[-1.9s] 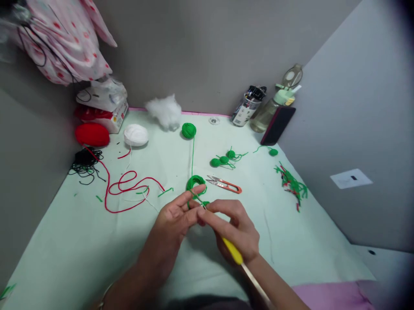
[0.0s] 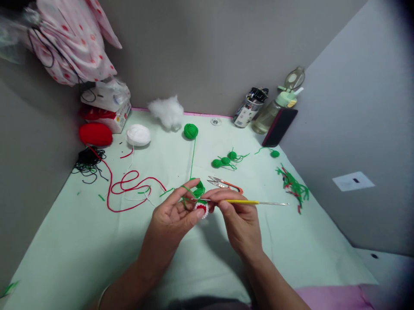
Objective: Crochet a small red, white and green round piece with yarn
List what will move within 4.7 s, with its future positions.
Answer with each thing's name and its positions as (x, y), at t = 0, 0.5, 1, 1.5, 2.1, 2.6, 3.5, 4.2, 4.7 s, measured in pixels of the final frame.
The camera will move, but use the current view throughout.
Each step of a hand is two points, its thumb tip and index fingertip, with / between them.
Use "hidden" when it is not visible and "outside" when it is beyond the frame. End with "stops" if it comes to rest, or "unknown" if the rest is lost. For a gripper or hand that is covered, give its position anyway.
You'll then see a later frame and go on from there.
yellow-handled crochet hook: (243, 202) (247, 193) (255, 201) (249, 214) (260, 214) (263, 231) (260, 202) (230, 250) (245, 204)
red, white and green crochet piece: (202, 208) (206, 210) (203, 212) (204, 211) (207, 216) (205, 215) (204, 215) (201, 210) (208, 213)
loose coil of green yarn: (197, 189) (194, 188) (192, 188) (189, 188) (193, 189) (188, 188) stops
left hand: (206, 206)/(198, 180) (208, 207)/(204, 188) (204, 204)/(205, 190) (208, 209)/(202, 211) (199, 202)/(204, 185) (198, 202)/(205, 187) (206, 205)/(202, 185) (210, 203)/(208, 183) (212, 206)/(207, 184)
right hand: (220, 200)/(212, 200) (228, 194)/(219, 197) (233, 201)/(221, 203) (224, 208)/(212, 211) (231, 212)/(216, 215) (230, 221)/(214, 221) (237, 203)/(227, 205) (214, 215)/(203, 209) (220, 203)/(211, 203)

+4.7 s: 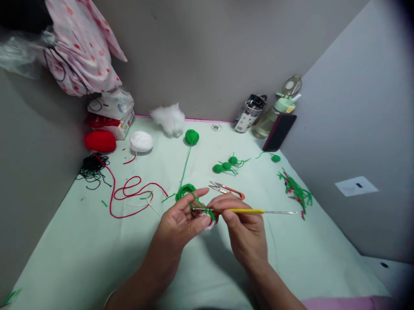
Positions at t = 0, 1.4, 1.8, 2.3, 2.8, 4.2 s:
yellow-handled crochet hook: (246, 211) (246, 210) (255, 237) (203, 231) (193, 229) (196, 221)
red, white and green crochet piece: (210, 220) (210, 218) (210, 209) (200, 198) (187, 202) (185, 203)
loose coil of green yarn: (186, 194) (189, 194) (200, 194) (194, 184) (188, 190) (192, 191)
left hand: (213, 212)/(208, 190) (210, 212)/(198, 187) (214, 201)/(204, 179) (206, 187)/(197, 173) (191, 190)/(189, 180) (191, 191)/(187, 187)
right hand: (221, 210)/(213, 209) (222, 206)/(216, 206) (221, 216)/(215, 209) (225, 206)/(208, 195) (196, 194)/(195, 188) (223, 192)/(218, 183)

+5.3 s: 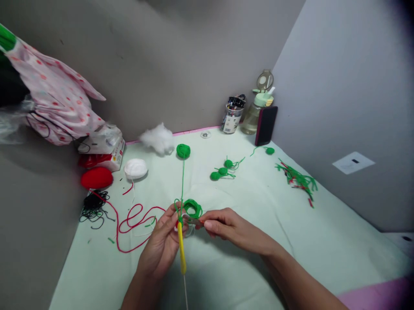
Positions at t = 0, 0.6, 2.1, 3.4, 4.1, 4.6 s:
yellow-handled crochet hook: (182, 250) (187, 256) (203, 253) (239, 220) (238, 212) (242, 201)
red, white and green crochet piece: (184, 226) (185, 229) (187, 230) (209, 225) stops
orange thread snips: (199, 222) (199, 224) (243, 198) stops
left hand: (183, 213)/(178, 205) (187, 216)/(185, 209) (190, 215)/(186, 208) (209, 223)/(195, 194) (204, 214)/(196, 192) (202, 213)/(197, 194)
right hand: (201, 223)/(202, 238) (202, 225)/(197, 236) (195, 225)/(186, 220) (210, 219)/(210, 218) (216, 216)/(210, 214) (228, 205)/(218, 212)

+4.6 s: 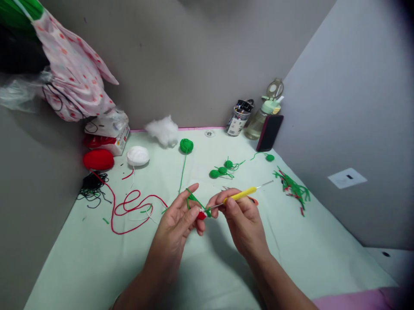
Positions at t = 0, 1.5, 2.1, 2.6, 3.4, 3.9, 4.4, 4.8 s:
yellow-handled crochet hook: (241, 195) (248, 256) (239, 215) (233, 204) (240, 204) (247, 203) stops
left hand: (201, 203)/(196, 186) (203, 209)/(190, 182) (202, 205)/(195, 186) (201, 205)/(197, 190) (202, 207)/(200, 193) (201, 206)/(199, 205) (201, 205)/(199, 206) (201, 203)/(199, 209)
right hand: (227, 197)/(216, 203) (211, 225)/(201, 220) (211, 212)/(200, 208) (213, 203)/(205, 204) (216, 203)/(208, 203) (226, 202)/(217, 204) (226, 201)/(217, 204) (223, 203)/(215, 205)

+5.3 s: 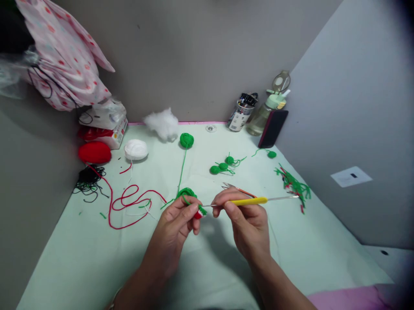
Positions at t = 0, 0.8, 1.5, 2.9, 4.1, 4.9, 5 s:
yellow-handled crochet hook: (248, 201) (247, 203) (238, 206) (240, 213) (250, 212) (247, 202) (246, 197)
left hand: (202, 200)/(199, 206) (205, 201)/(200, 204) (206, 206)/(198, 190) stops
right hand: (224, 201)/(217, 205) (221, 202)/(212, 205) (212, 204)/(207, 204) (213, 207)/(204, 210) (222, 208)/(210, 210) (222, 200)/(214, 203) (225, 199)/(215, 203)

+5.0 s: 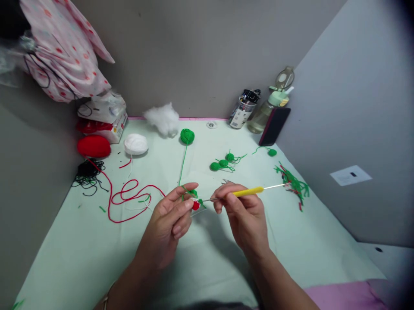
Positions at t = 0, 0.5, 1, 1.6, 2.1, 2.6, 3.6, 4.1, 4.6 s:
yellow-handled crochet hook: (248, 192) (231, 231) (241, 190) (231, 237) (228, 235) (242, 188) (230, 231) (242, 192) (225, 242)
red, white and green crochet piece: (197, 205) (199, 209) (203, 206) (199, 211) (198, 210) (204, 207) (199, 210) (205, 207) (199, 209)
left hand: (199, 198)/(198, 187) (205, 200)/(202, 186) (204, 199)/(203, 188) (203, 201)/(200, 185) (204, 200)/(202, 186) (206, 203)/(204, 190) stops
right hand: (226, 193)/(216, 197) (212, 206)/(200, 201) (221, 192)/(211, 195) (212, 210)/(199, 206) (211, 207)/(199, 204) (224, 192)/(214, 196) (210, 207)/(197, 205) (218, 194)/(209, 197) (209, 216)/(195, 210)

